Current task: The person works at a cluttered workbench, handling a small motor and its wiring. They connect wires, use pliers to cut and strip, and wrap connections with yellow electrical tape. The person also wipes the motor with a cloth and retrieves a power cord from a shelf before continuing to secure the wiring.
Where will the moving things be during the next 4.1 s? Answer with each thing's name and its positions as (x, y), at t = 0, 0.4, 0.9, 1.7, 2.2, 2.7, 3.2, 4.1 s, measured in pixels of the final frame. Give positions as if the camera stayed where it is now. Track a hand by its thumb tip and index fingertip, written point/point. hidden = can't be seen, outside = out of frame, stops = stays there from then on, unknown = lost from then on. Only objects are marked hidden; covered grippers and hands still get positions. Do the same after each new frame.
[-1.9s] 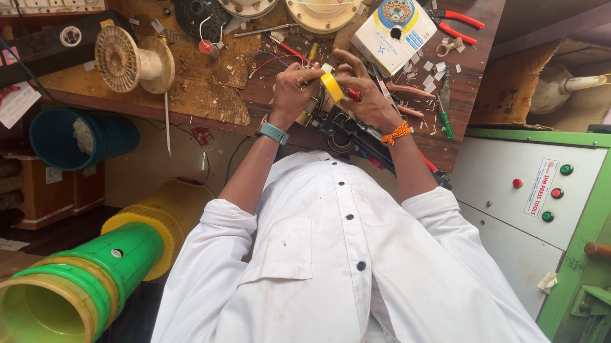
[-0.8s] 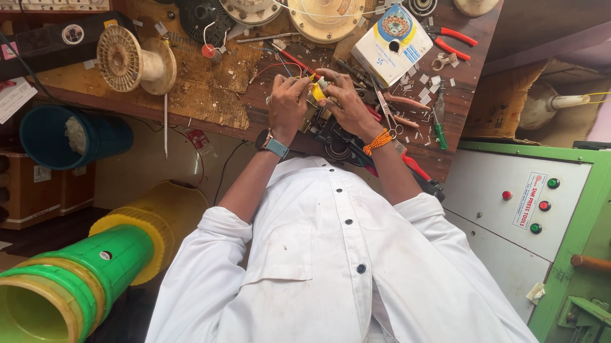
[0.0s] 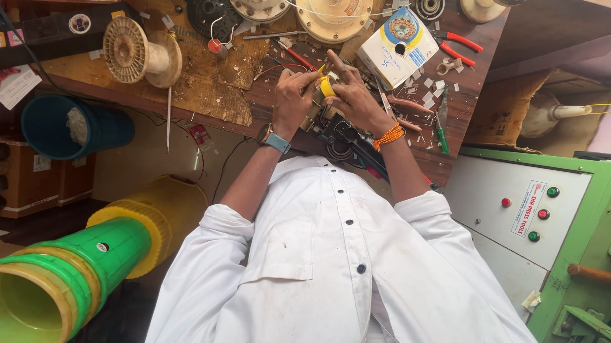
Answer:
yellow electrical tape roll: (327, 87) (337, 91) (337, 82) (331, 75) (322, 77) (316, 78) (289, 51) (288, 32)
left hand: (317, 82)/(319, 72) (327, 83)/(330, 76) (325, 80)/(327, 57) (326, 84)/(333, 73) (312, 75)/(314, 59) (309, 60)/(312, 55) (283, 39)/(287, 33) (291, 32)/(278, 20)
right hand: (321, 108)/(327, 98) (346, 102)/(333, 92) (336, 91)/(340, 91) (350, 87)/(336, 71) (327, 86)/(331, 78) (315, 96)/(321, 86) (320, 76)/(317, 74) (367, 104)/(361, 101)

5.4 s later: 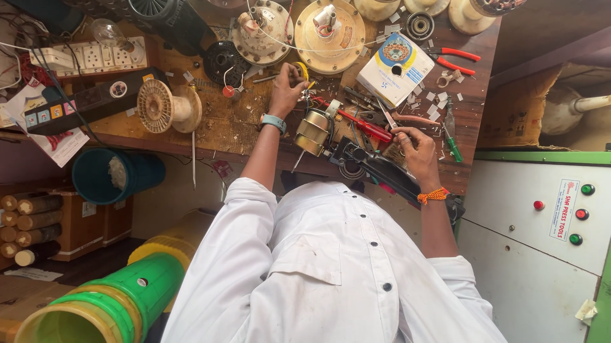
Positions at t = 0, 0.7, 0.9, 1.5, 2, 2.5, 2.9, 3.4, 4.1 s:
yellow electrical tape roll: (300, 73) (327, 89) (318, 86) (321, 86) (332, 85) (327, 103) (333, 115) (335, 100) (332, 108)
left hand: (312, 77)/(299, 70) (324, 91)/(325, 77) (322, 95)/(320, 84) (309, 81)/(301, 82) (326, 88)/(324, 78) (323, 86)/(319, 85) (337, 100)/(339, 94) (340, 107)/(324, 93) (328, 96)/(324, 97)
right hand: (400, 134)/(393, 131) (333, 80)/(328, 76) (321, 88)/(320, 84) (317, 99)/(318, 86) (326, 92)/(331, 83) (321, 118)/(325, 108) (358, 118)/(333, 112) (334, 111)/(337, 104) (332, 116)/(335, 110)

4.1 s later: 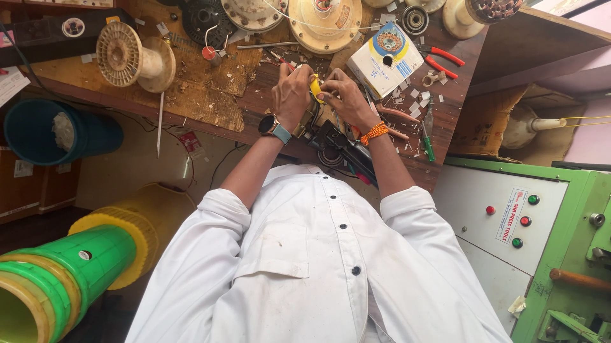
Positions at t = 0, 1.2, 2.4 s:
metal scissors: hidden (379, 126) (357, 91)
left hand: (313, 75)/(309, 76) (309, 88)/(310, 78) (320, 79)/(320, 82)
right hand: (315, 97)/(318, 92) (391, 147)/(392, 129) (386, 112)/(393, 96)

